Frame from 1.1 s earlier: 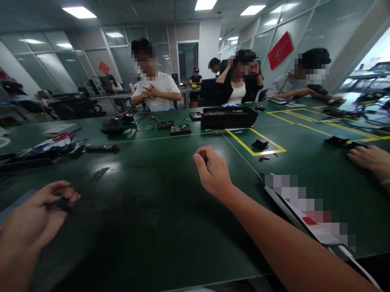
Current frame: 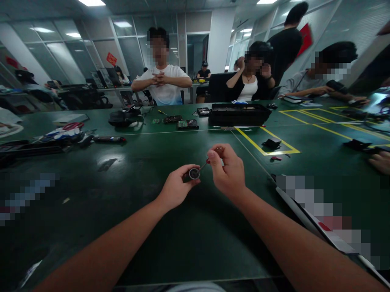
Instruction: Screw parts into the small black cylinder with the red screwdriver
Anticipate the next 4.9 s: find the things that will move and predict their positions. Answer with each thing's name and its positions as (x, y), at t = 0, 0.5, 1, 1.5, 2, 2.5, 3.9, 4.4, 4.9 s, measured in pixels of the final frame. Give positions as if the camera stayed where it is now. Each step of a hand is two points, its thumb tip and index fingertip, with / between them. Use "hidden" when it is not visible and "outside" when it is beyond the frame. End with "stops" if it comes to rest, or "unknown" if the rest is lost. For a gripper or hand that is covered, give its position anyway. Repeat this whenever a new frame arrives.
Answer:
small black cylinder with silver rim: (192, 174) (190, 171) (189, 170) (187, 169) (186, 168) (188, 169) (185, 168) stops
left hand: (199, 181)/(200, 167) (197, 177)/(196, 164) (195, 176)/(195, 164) (193, 174)/(193, 162) (192, 172)/(192, 160) (194, 173)/(194, 161) (190, 172)/(190, 161) stops
right hand: (210, 152)/(209, 155) (207, 152)/(208, 155) (205, 158)/(202, 159) (212, 154)/(203, 149) (207, 156)/(205, 151) (221, 144)/(216, 149) (206, 151)/(201, 156) (206, 152)/(202, 148) (211, 148)/(208, 151)

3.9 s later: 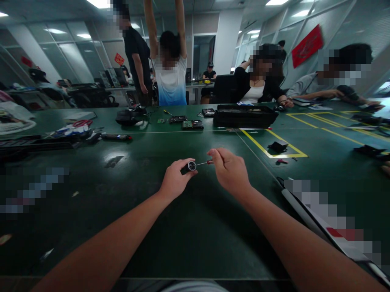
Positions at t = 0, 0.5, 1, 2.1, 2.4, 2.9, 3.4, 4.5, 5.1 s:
right hand: (212, 150)/(207, 156) (213, 151)/(208, 148) (217, 148)/(214, 151) (209, 151)/(213, 159) (212, 155)/(209, 155) (214, 151)/(208, 150) (221, 146)/(216, 153) (209, 157)/(208, 158) (210, 149)/(217, 173)

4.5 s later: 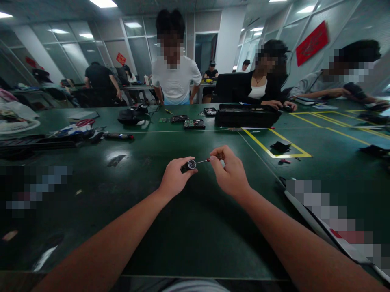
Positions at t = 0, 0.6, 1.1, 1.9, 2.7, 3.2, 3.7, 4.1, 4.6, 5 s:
red screwdriver: (209, 160) (210, 163) (209, 163) (211, 162) (209, 160) (209, 160) (209, 157) (218, 156) (214, 156) (210, 158)
right hand: (211, 156)/(210, 157) (212, 149)/(219, 173) (208, 154)/(213, 169) (214, 147)/(208, 158) (213, 153)/(210, 149) (214, 152)/(210, 149) (213, 151)/(213, 151) (227, 145)/(221, 150) (219, 148)/(216, 151) (212, 150)/(212, 156)

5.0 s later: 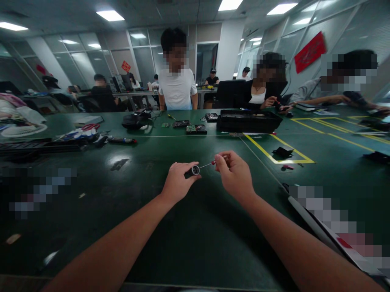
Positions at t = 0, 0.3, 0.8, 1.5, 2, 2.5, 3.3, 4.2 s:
right hand: (215, 156)/(215, 161) (218, 155)/(215, 159) (219, 154)/(214, 159) (218, 157)/(216, 154) (226, 151)/(222, 157) (220, 153)/(218, 159) (220, 158)/(214, 151) (217, 157)/(215, 159)

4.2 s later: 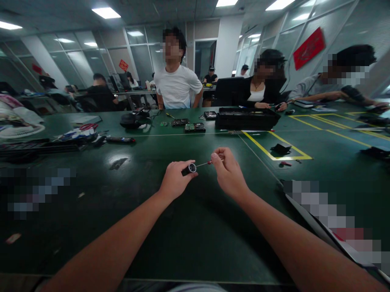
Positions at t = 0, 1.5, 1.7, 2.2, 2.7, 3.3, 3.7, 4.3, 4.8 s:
red screwdriver: (210, 162) (211, 159) (210, 161) (211, 164) (220, 158) (212, 159) (210, 160) (211, 163) (218, 158)
right hand: (214, 155)/(212, 156) (214, 152)/(212, 157) (215, 154)/(211, 157) (216, 153)/(209, 157) (227, 147)/(223, 155) (217, 151)/(213, 155) (214, 155)/(210, 155) (215, 154)/(209, 153) (225, 148)/(221, 156)

